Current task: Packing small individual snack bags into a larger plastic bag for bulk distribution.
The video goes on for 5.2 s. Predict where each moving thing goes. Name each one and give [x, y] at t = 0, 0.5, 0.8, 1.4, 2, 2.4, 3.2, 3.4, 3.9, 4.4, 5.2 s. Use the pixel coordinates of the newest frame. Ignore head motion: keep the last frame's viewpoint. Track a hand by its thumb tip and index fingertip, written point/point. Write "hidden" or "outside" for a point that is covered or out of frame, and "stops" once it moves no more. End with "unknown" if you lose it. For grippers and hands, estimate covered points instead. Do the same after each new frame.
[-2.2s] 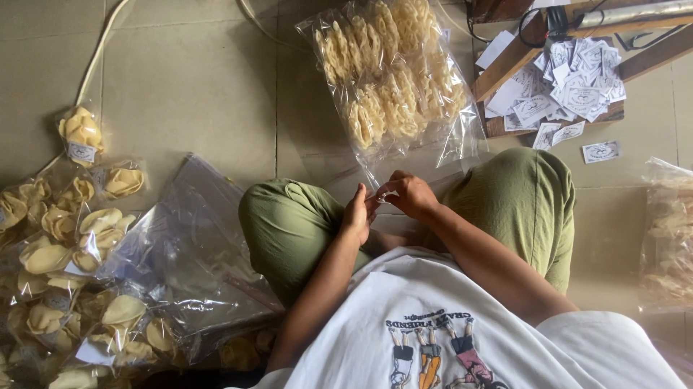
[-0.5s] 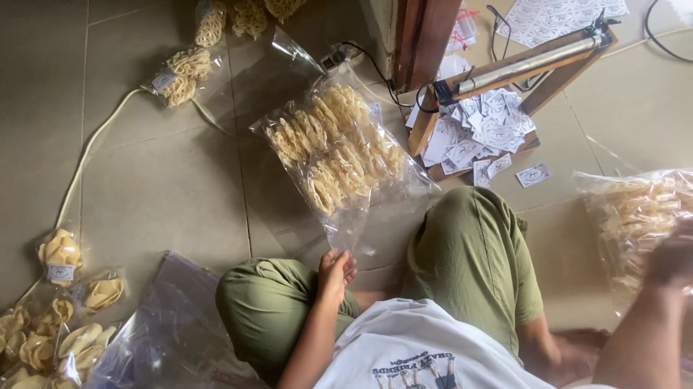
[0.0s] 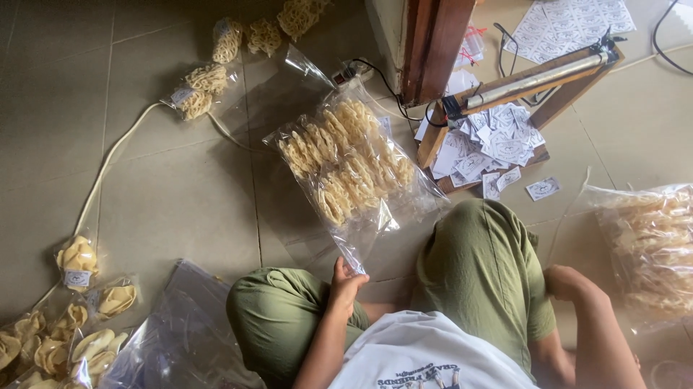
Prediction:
large clear bag filled with snack packs: [346, 164] [350, 169] [346, 170] [348, 173] [337, 164] [344, 220] [355, 239] [353, 237] [352, 236] [357, 226] [359, 242]
left hand: [362, 278]/[343, 258] [331, 248]/[322, 242] [344, 251]/[337, 248] [347, 253]/[346, 258] [293, 221]/[284, 205] [267, 221]/[260, 216] [273, 259]/[279, 239] [259, 257]/[269, 248] [238, 268]/[236, 222] [268, 251]/[268, 243] [254, 251]/[266, 254]
right hand: [543, 278]/[546, 287] [480, 189]/[477, 188] [448, 188]/[445, 189] [441, 202]/[437, 200] [417, 167]/[410, 166] [431, 160]/[430, 156] [438, 192]/[431, 192] [445, 195]/[431, 193] [468, 194]/[440, 175] [437, 184]/[426, 187] [455, 208]/[441, 205]

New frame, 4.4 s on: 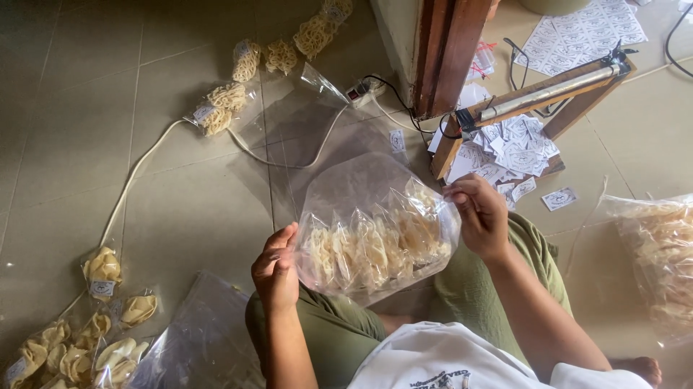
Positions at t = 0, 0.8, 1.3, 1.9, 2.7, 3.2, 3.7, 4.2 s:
large clear bag filled with snack packs: [377, 236] [380, 251] [384, 260] [385, 253] [381, 253] [387, 255] [388, 256] [386, 247]
left hand: [289, 262]/[289, 254] [277, 262]/[287, 264] [294, 295]/[314, 259] [296, 270]/[319, 246] [294, 281]/[292, 255] [307, 271]/[320, 258] [321, 270]/[324, 271] [304, 266]/[316, 254]
right hand: [456, 194]/[445, 196] [476, 215]/[461, 213] [463, 238]/[452, 222] [465, 227]/[450, 218] [468, 221]/[458, 218] [476, 229]/[455, 218] [476, 229]/[454, 218] [482, 225]/[459, 214]

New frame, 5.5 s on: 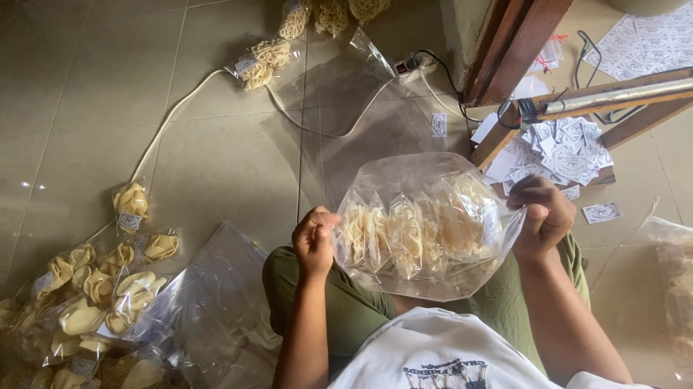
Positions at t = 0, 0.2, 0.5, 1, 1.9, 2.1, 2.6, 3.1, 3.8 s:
large clear bag filled with snack packs: [420, 229] [421, 227] [422, 235] [408, 193] [410, 248] [408, 247] [410, 249] [439, 231] [412, 248]
left hand: [331, 224]/[337, 221] [325, 221]/[326, 223] [325, 236]/[338, 228] [294, 148]/[314, 156] [320, 272]/[326, 278] [321, 275]/[327, 281] [330, 279]/[334, 288] [263, 299]/[261, 313] [353, 240]/[344, 220]
right hand: [536, 206]/[515, 203] [539, 209]/[516, 205] [533, 226]/[509, 210] [529, 121]/[511, 121] [513, 247]/[505, 267] [515, 256]/[504, 276] [506, 268]/[500, 285] [534, 265]/[529, 275] [507, 274]/[510, 280]

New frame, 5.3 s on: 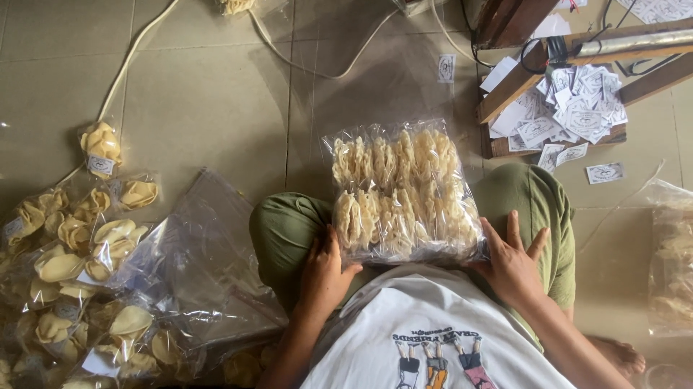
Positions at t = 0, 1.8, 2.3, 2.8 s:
empty clear plastic bag: [377, 84] [377, 84] [377, 84] [375, 105]
left hand: [363, 272]/[332, 228] [292, 191]/[258, 144] [364, 148]/[354, 127] [378, 166]/[368, 144]

